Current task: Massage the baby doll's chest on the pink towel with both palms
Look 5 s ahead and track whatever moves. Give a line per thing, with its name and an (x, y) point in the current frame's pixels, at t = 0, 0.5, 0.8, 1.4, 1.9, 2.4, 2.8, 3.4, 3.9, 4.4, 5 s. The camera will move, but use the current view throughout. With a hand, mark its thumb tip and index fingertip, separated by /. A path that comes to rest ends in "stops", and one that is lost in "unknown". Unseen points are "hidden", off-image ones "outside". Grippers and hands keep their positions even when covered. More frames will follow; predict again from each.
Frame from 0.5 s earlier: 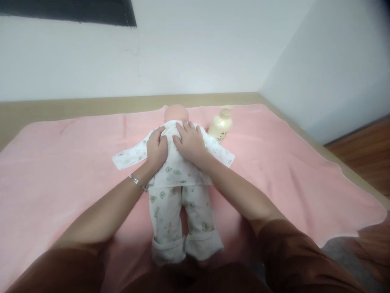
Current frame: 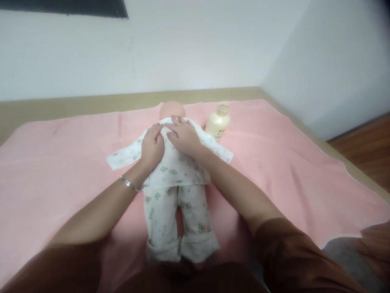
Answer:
left hand: (159, 135)/(164, 125) (167, 134)/(167, 124) (165, 131)/(165, 125) (168, 131)/(166, 126) (174, 140)/(174, 130) (165, 131)/(166, 130) (168, 136)/(170, 133) (167, 133)/(169, 132) (168, 136)/(171, 131) (166, 132)/(168, 131) (165, 134)/(166, 126)
right hand: (169, 134)/(164, 126) (173, 135)/(180, 124) (173, 134)/(175, 124) (173, 133)/(177, 131) (179, 125)/(184, 125) (172, 134)/(173, 129) (173, 131)/(180, 122) (175, 137)/(174, 136) (174, 131)/(178, 123) (172, 134)/(175, 124) (171, 136)/(175, 125)

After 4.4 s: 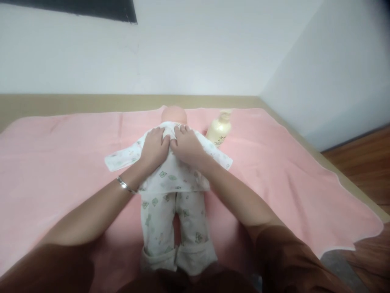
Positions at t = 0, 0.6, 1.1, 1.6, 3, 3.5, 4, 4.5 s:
left hand: (168, 136)/(169, 134) (167, 138)/(167, 129) (166, 137)/(170, 132) (162, 133)/(169, 132) (164, 136)/(169, 133) (166, 138)/(169, 131) (180, 137)/(184, 126) (191, 91)/(207, 107)
right hand: (174, 139)/(177, 128) (172, 140)/(176, 129) (177, 134)/(175, 125) (169, 143)/(164, 135) (175, 137)/(167, 134) (219, 97)/(221, 91) (215, 112)/(214, 114) (210, 99)/(212, 112)

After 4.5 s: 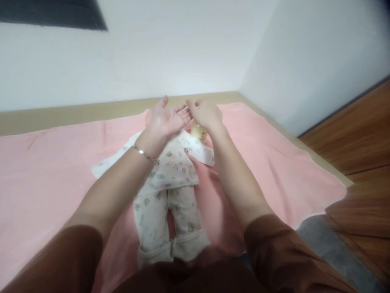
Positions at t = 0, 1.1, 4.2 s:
left hand: (168, 94)/(187, 107) (78, 106)/(111, 100) unknown
right hand: (187, 99)/(192, 111) (196, 104)/(194, 112) unknown

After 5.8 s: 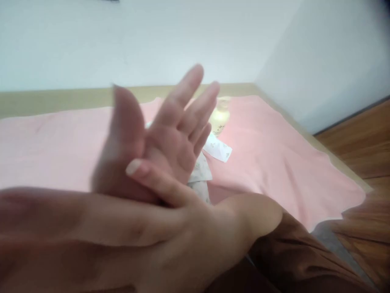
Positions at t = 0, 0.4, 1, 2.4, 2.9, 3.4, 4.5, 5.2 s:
baby doll in white patterned pajamas: (199, 172) (199, 172) (199, 172) (176, 174) stops

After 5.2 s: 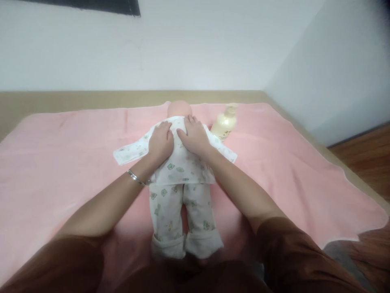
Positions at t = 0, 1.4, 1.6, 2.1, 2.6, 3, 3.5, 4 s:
left hand: (169, 131)/(173, 124) (174, 131)/(171, 127) (178, 135)/(174, 124) (171, 128)/(173, 129) (171, 129)/(170, 124) (177, 135)/(176, 125) (172, 130)/(175, 127) (172, 131)/(176, 129)
right hand: (179, 128)/(185, 117) (181, 132)/(183, 124) (182, 129)/(188, 122) (177, 134)/(180, 126) (180, 132)/(184, 119) (181, 126)/(188, 123) (179, 134)/(180, 128) (180, 133)/(182, 125)

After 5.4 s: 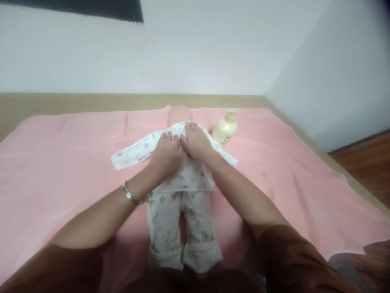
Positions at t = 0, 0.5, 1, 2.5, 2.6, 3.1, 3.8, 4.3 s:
left hand: (177, 146)/(182, 148) (175, 136)/(171, 128) (175, 137)/(171, 128) (178, 143)/(181, 134) (178, 142)/(181, 134) (173, 136)/(172, 127) (173, 135)/(175, 134) (175, 142)/(180, 141)
right hand: (184, 135)/(188, 123) (184, 146)/(179, 137) (182, 137)/(184, 126) (183, 134)/(188, 127) (183, 135)/(189, 125) (181, 138)/(181, 129) (178, 140)/(183, 128) (182, 135)/(186, 125)

